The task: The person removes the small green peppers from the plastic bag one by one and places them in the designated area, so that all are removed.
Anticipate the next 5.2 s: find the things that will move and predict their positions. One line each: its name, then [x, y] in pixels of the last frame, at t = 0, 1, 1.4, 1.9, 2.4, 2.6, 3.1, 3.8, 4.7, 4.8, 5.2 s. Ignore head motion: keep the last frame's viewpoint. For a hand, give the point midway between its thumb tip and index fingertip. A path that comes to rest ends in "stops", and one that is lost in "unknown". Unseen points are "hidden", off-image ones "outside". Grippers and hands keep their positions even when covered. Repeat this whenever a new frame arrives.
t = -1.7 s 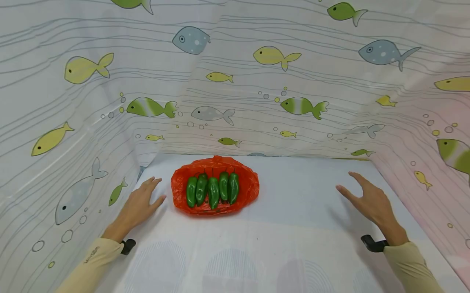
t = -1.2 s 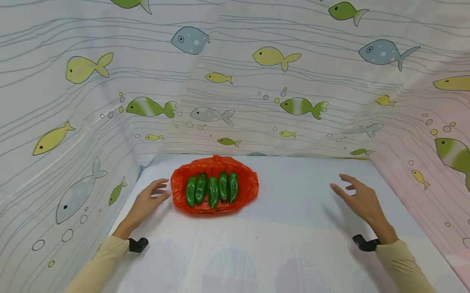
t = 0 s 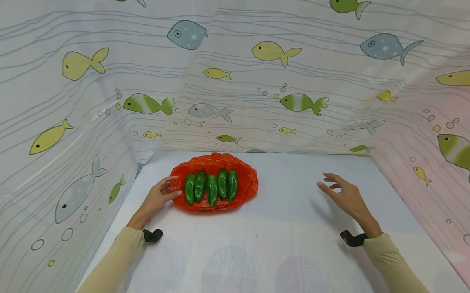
right hand: [319, 180] [291, 177] [276, 177] [258, 178] [246, 177] [241, 178] [230, 179] [225, 177] stops

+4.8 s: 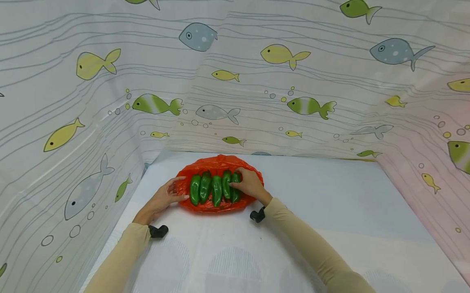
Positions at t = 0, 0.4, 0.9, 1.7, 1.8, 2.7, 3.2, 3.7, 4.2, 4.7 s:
small green pepper: [236, 188] [235, 188] [235, 189] [237, 193] [237, 193] [249, 187] [257, 187] [263, 185] [270, 184] [279, 184]
right hand: [228, 179] [228, 178] [226, 179] [227, 184] [228, 183] [240, 177] [249, 176] [256, 175] [264, 173] [272, 174]

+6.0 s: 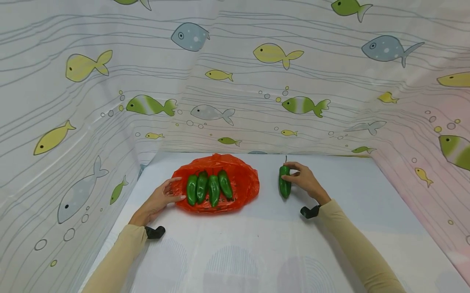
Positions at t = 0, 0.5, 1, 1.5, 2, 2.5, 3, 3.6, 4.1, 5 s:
right hand: [280, 171] [280, 172] [282, 172] [281, 171] [284, 168] [280, 164] [268, 166] [253, 170] [245, 169] [223, 179]

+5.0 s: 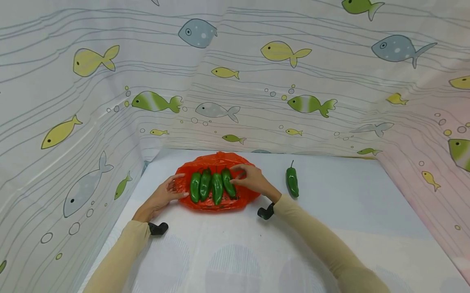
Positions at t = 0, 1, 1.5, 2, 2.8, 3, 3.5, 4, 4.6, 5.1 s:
small green pepper: [228, 183] [229, 184] [228, 185] [228, 186] [230, 188] [231, 189] [237, 185] [244, 182] [255, 180] [264, 179]
right hand: [226, 177] [220, 175] [220, 176] [219, 177] [220, 178] [221, 179] [227, 174] [234, 171] [246, 168] [257, 168]

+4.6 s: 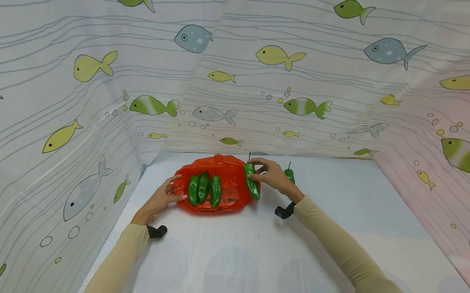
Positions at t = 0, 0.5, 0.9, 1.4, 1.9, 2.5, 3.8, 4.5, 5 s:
small green pepper: [252, 181] [262, 181] [272, 182] [282, 182] [290, 183] [298, 184] [305, 184] stops
right hand: [244, 170] [254, 170] [264, 171] [275, 171] [284, 172] [292, 173] [301, 173] stops

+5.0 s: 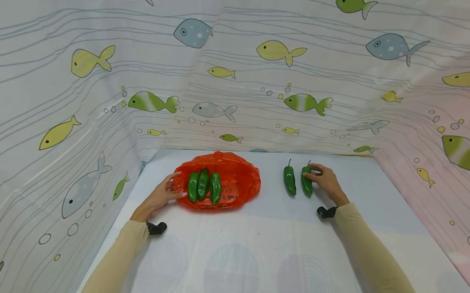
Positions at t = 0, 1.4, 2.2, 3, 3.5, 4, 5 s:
right hand: [303, 169] [274, 163] [244, 170] [217, 181] [209, 181] stops

